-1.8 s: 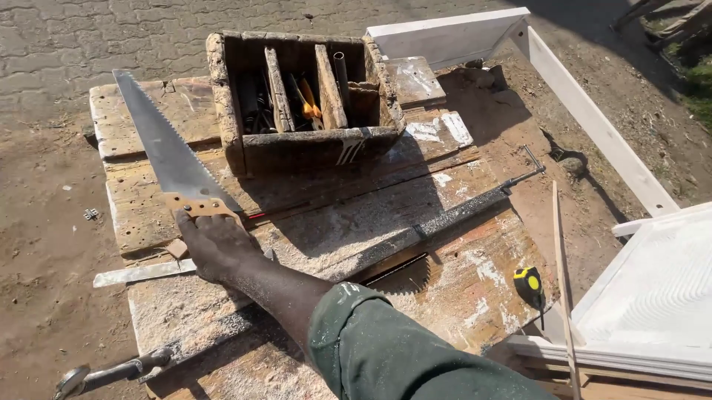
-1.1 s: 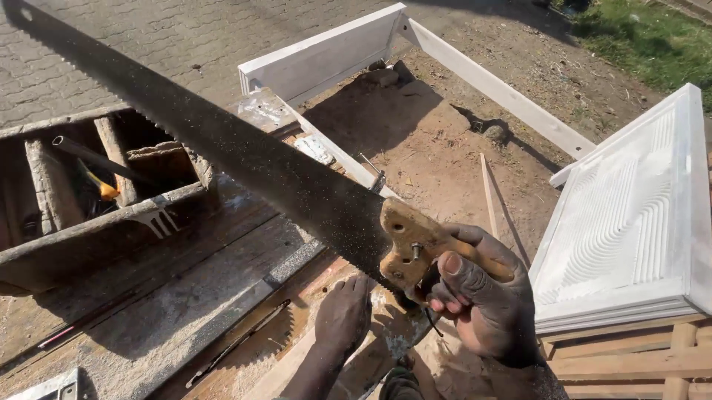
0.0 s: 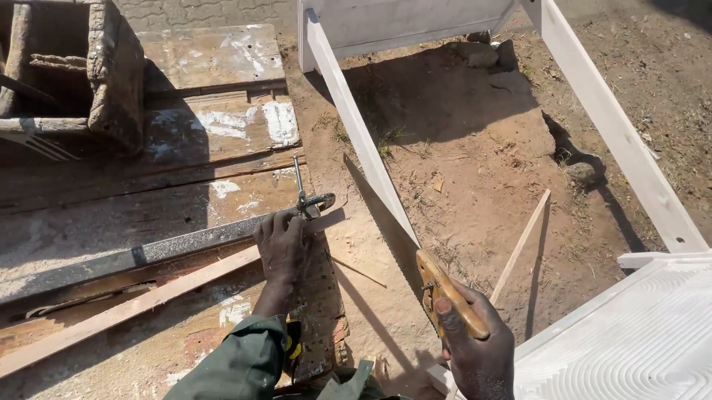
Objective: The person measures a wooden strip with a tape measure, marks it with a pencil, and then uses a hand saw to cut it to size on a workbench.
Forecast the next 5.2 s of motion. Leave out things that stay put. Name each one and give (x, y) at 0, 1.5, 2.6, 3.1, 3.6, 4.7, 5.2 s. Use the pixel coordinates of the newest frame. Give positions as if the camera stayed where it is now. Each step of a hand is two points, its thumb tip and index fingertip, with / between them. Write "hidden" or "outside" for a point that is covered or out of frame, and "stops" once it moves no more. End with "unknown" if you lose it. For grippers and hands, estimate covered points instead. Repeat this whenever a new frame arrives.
hand saw with wooden handle: (406, 253) (415, 283) (369, 218) (394, 254) (421, 311) (339, 188) (342, 194)
long wooden strip: (156, 297) (175, 295) (165, 298) (178, 285) (173, 285) (162, 283) (176, 288)
left hand: (309, 230)/(301, 223) (351, 205)/(301, 206) (281, 223)/(281, 217) (294, 230)/(285, 214) (294, 229)/(285, 214) (299, 236)/(277, 213) (316, 242)/(287, 215)
right hand: (441, 299)/(448, 281) (451, 322)/(449, 300) (389, 238)/(391, 227) (425, 297)/(425, 280) (444, 338)/(435, 323) (355, 217)/(362, 203) (352, 185)/(359, 193)

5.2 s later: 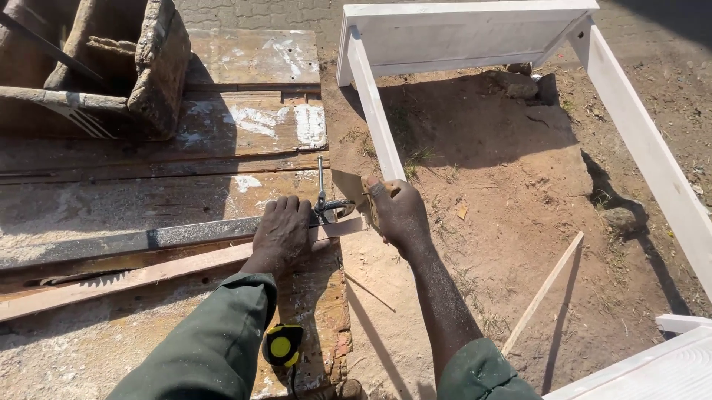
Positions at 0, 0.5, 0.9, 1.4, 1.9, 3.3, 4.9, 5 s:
hand saw with wooden handle: (358, 193) (380, 220) (407, 297) (364, 193) (355, 191) (359, 189) (403, 299) (413, 345)
long wooden strip: (178, 268) (166, 268) (180, 263) (185, 263) (154, 268) (179, 260) (186, 264) (179, 270)
left hand: (325, 241)/(300, 210) (330, 239)/(302, 209) (311, 226)/(303, 208) (321, 237)/(302, 210) (322, 246)/(296, 209) (316, 229)/(298, 208) (314, 229)/(298, 212) (325, 238)/(298, 214)
right hand: (370, 185)/(376, 195) (401, 270)/(403, 261) (432, 347)/(424, 324) (382, 229)/(388, 224) (369, 228)/(375, 221) (366, 200)/(374, 199) (435, 338)/(421, 317) (446, 382)/(426, 371)

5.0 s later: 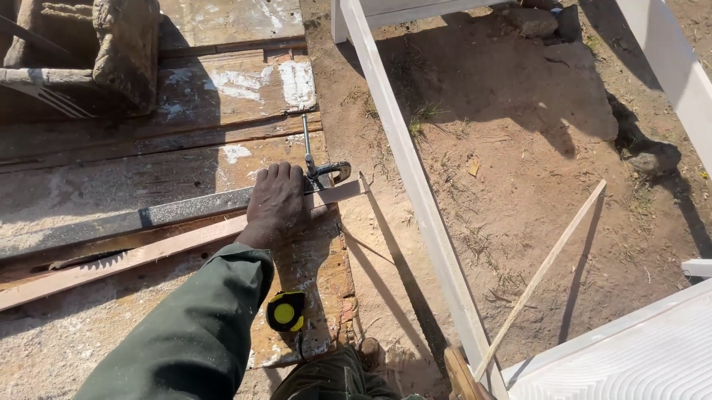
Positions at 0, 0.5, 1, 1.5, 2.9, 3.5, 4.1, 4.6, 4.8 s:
hand saw with wooden handle: (421, 306) (362, 175) (376, 191) (400, 263) (30, 170) stops
long wooden strip: (178, 243) (188, 242) (185, 233) (41, 262) outside outside stops
yellow and black tape measure: (286, 312) (286, 312) (286, 312) (286, 312) (271, 313) (317, 299) (293, 307) (220, 319) (110, 318)
left hand: (322, 203)/(292, 180) (330, 204)/(295, 179) (310, 192)/(297, 179) (295, 182)/(287, 172) outside outside outside outside outside/(7, 309)
right hand: (454, 339)/(434, 330) (387, 229)/(394, 213) (379, 206)/(383, 203) (400, 269)/(405, 257) (237, 313)/(262, 285) (298, 301)/(320, 286) (246, 317)/(272, 288) (124, 332)/(167, 313) outside/(53, 297)

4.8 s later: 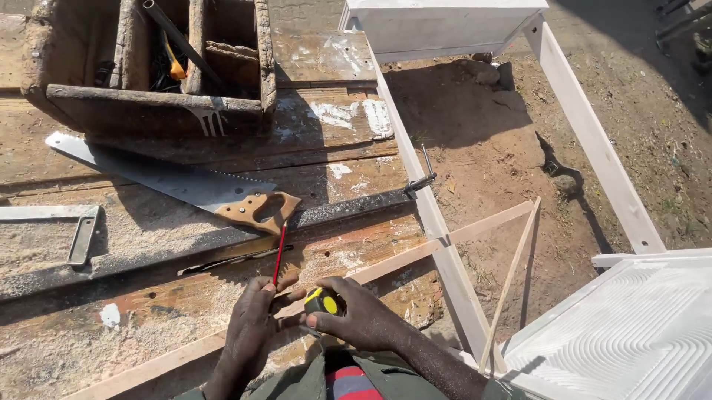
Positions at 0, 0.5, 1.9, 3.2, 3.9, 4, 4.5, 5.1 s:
long wooden strip: (362, 277) (362, 277) (362, 277) (201, 362) (117, 393) (124, 392) (143, 383) (155, 378)
yellow and black tape measure: (323, 302) (330, 351) (247, 343) (105, 387) (111, 376) (115, 374) (115, 374) (109, 376)
red pencil: (279, 256) (388, 276) (583, 222) (355, 260) (234, 342) stops
left hand: (263, 288)/(274, 295) (344, 342)/(343, 344) (266, 345)/(270, 337) (120, 387)/(103, 389) (95, 382)/(96, 385) (97, 379)/(97, 384) (90, 385)/(92, 388) (103, 382)/(101, 381)
right hand: (314, 313)/(317, 282) (380, 272)/(373, 275) (567, 221)/(570, 222) (357, 279)/(340, 268) (213, 345)/(207, 338) (216, 345)/(215, 335) (223, 340)/(227, 334) (220, 343)/(222, 341)

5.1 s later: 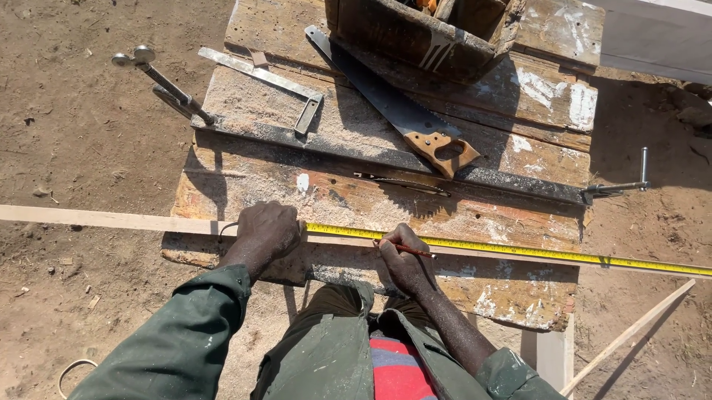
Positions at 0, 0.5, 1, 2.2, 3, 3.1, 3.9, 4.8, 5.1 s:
long wooden strip: (350, 241) (351, 242) (353, 241) (324, 234) (410, 245) (408, 244) (403, 245) (393, 243) (389, 243)
yellow and black tape measure: (296, 228) (297, 228) (295, 226) (252, 194) stops
red pencil: (407, 249) (407, 249) (406, 247) (315, 80) (434, 270) (432, 257) (441, 269) (455, 264) (423, 164)
metal try square: (281, 83) (281, 83) (281, 83) (268, 76) (414, 211) (421, 206) (417, 212) (434, 209) (398, 109)
left hand: (293, 229)/(290, 228) (293, 230)/(291, 228) (293, 228)/(291, 230) (302, 199)/(294, 187) (402, 265)/(414, 247) (398, 257)/(416, 248) (391, 257)/(414, 249) (395, 258)/(399, 238) (387, 257)/(385, 240)
right hand: (383, 244)/(383, 244) (384, 244)/(382, 244) (383, 243)/(383, 246) (289, 97)/(305, 100) (419, 268)/(418, 265) (419, 259)/(421, 261) (455, 254)/(443, 241) (448, 252)/(442, 255) (418, 147)/(412, 150)

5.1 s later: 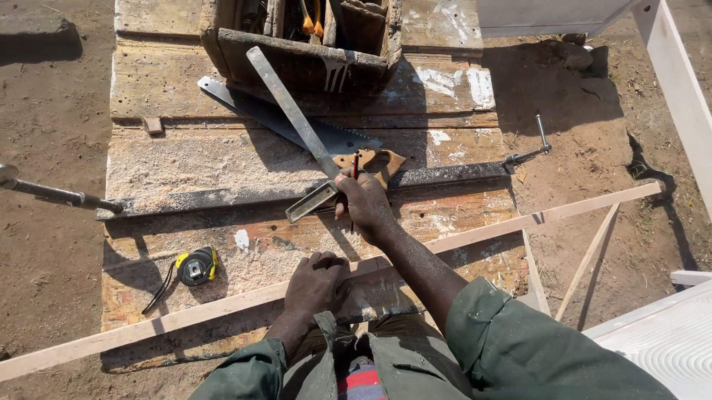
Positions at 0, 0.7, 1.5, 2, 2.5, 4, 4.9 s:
hand saw with wooden handle: (303, 131) (306, 137) (574, 145) outside (656, 234) (617, 211) (596, 184)
long wooden strip: (345, 271) (392, 265) (411, 234) (495, 196) (509, 192) (537, 189) (508, 190)
red pencil: (355, 183) (266, 141) stops
metal try square: (311, 142) (224, 121) (224, 121) hidden hidden hidden hidden
left hand: (346, 286)/(339, 270) (340, 287)/(342, 268) (476, 237)/(473, 224) (499, 198)/(496, 185) (551, 185)/(513, 166) (557, 180)/(514, 165) (494, 189)/(486, 168)
right hand: (338, 179)/(334, 182) (348, 181)/(353, 167) outside/(692, 202) outside outside/(695, 270) (674, 253)/(652, 244) (650, 207)/(633, 203)

